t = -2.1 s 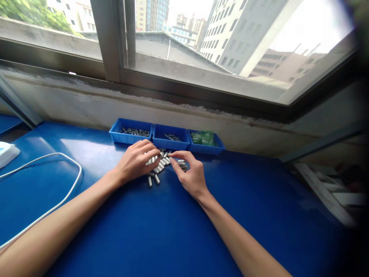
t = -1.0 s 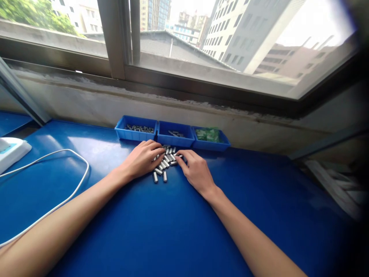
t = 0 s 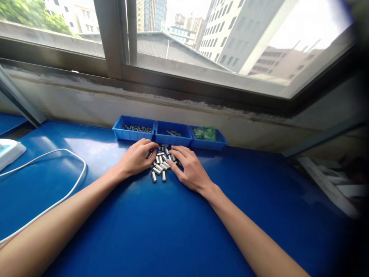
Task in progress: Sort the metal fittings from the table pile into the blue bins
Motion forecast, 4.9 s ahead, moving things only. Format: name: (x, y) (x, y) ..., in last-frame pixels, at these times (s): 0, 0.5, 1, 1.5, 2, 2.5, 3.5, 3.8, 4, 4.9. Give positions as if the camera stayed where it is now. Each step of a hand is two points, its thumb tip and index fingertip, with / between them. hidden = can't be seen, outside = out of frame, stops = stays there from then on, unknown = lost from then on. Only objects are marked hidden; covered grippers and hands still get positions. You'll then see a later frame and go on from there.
small metal nut: hidden hidden hidden (153, 146) (152, 141) (144, 130) hidden hidden hidden hidden
left hand: (156, 151)/(160, 150) (155, 152)/(161, 154) (153, 151)/(157, 149) (152, 151)/(154, 149) (153, 143)/(151, 137) (144, 131)/(142, 130) (159, 153)/(161, 149) (154, 152)/(163, 149) (153, 151)/(159, 152) (154, 149)/(153, 147)
right hand: (168, 162)/(166, 153) (167, 151)/(167, 155) (164, 158)/(156, 150) (162, 157)/(157, 150) stops

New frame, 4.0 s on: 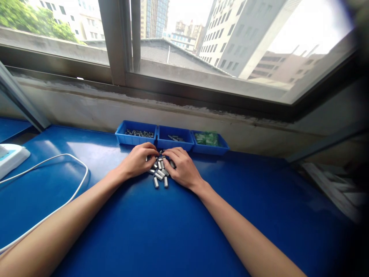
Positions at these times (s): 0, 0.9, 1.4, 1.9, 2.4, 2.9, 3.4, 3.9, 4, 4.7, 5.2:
small metal nut: (160, 152) (154, 152) (150, 140) (143, 133) hidden hidden hidden hidden hidden hidden hidden
small metal nut: hidden (161, 152) (161, 152) (161, 152) (160, 152) (159, 152) (158, 152) (152, 140) (151, 138) hidden hidden
left hand: (155, 156)/(161, 156) (156, 154)/(156, 152) (151, 142)/(149, 140) (144, 133)/(141, 130) (163, 158)/(167, 155) (158, 153)/(157, 155) (158, 154)/(160, 153) (153, 141)/(151, 144) (152, 139)/(150, 140) (156, 147)/(158, 144) (158, 155)/(161, 156)

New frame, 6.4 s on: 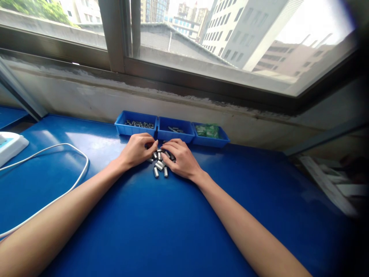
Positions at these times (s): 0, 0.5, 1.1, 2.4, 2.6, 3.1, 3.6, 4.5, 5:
small metal nut: hidden (153, 145) (155, 145) (144, 120) hidden hidden hidden hidden hidden
long silver coupling nut: hidden hidden hidden hidden hidden hidden (179, 155) (182, 165) (182, 169)
left hand: (159, 142)/(156, 150) (150, 145)/(155, 145) (154, 147)/(155, 147) (144, 121)/(146, 121) (148, 129)/(150, 128) (154, 156)/(154, 148) (160, 148)/(160, 146) (159, 139)/(157, 140) (161, 140)/(159, 141)
right hand: (162, 155)/(160, 149) (162, 154)/(160, 150) (162, 154)/(159, 150) (162, 154)/(160, 151) (164, 153)/(160, 148) (173, 146)/(178, 140) (182, 161)/(177, 151) (190, 170)/(184, 165) (189, 171)/(183, 169)

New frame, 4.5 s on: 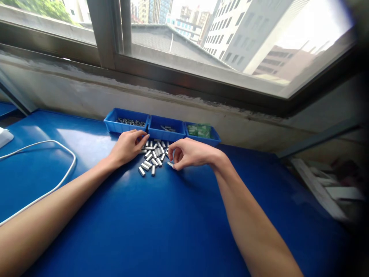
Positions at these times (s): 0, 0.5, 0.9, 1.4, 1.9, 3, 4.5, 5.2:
long silver coupling nut: (171, 164) (170, 167) (170, 163) (175, 129) hidden hidden hidden hidden
long silver coupling nut: hidden hidden hidden hidden (133, 152) (152, 143) hidden hidden
left hand: (149, 137)/(148, 138) (151, 138)/(150, 140) (152, 140)/(151, 142) (149, 136)/(147, 140) (138, 155)/(138, 151) (153, 145)/(151, 135) (149, 142)/(149, 142) (148, 141)/(150, 141)
right hand: (178, 168)/(173, 163) (176, 170)/(170, 167) (172, 166)/(171, 163) (175, 127)/(175, 129) (181, 125)/(178, 124) (153, 143)/(153, 141) (177, 131)/(176, 129) unknown

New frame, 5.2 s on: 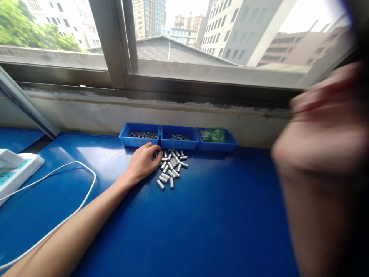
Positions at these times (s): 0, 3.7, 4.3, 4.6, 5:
left hand: (162, 153)/(163, 152) (162, 153)/(163, 153) (175, 176)/(179, 157) (175, 172)/(179, 158) (175, 169)/(177, 157)

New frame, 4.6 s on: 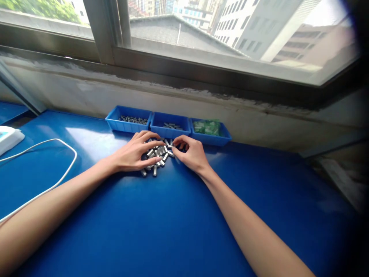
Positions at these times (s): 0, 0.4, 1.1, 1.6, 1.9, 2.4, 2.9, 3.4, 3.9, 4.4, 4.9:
long silver coupling nut: (171, 147) (171, 147) (173, 142) (179, 127) hidden hidden hidden hidden hidden hidden hidden
long silver coupling nut: (171, 154) (171, 154) (171, 154) (171, 154) (171, 154) (174, 148) (179, 123) hidden hidden hidden hidden
left hand: (161, 160)/(167, 146) (161, 156)/(166, 145) (160, 176)/(169, 149) (162, 165)/(166, 144) (163, 163)/(162, 140) (164, 164)/(157, 140) (164, 163)/(160, 143) (147, 146)/(153, 138) (149, 146)/(152, 141) (151, 150)/(160, 144) (153, 151)/(161, 144)
right hand: (174, 147)/(173, 145) (173, 148)/(174, 142) (176, 143)/(178, 139) (181, 128)/(185, 127) (177, 140)/(180, 140) (177, 150)/(181, 148) (183, 128)/(187, 128) (176, 140)/(178, 139) (175, 142)/(173, 141) (180, 149)/(176, 142) (183, 151)/(179, 149)

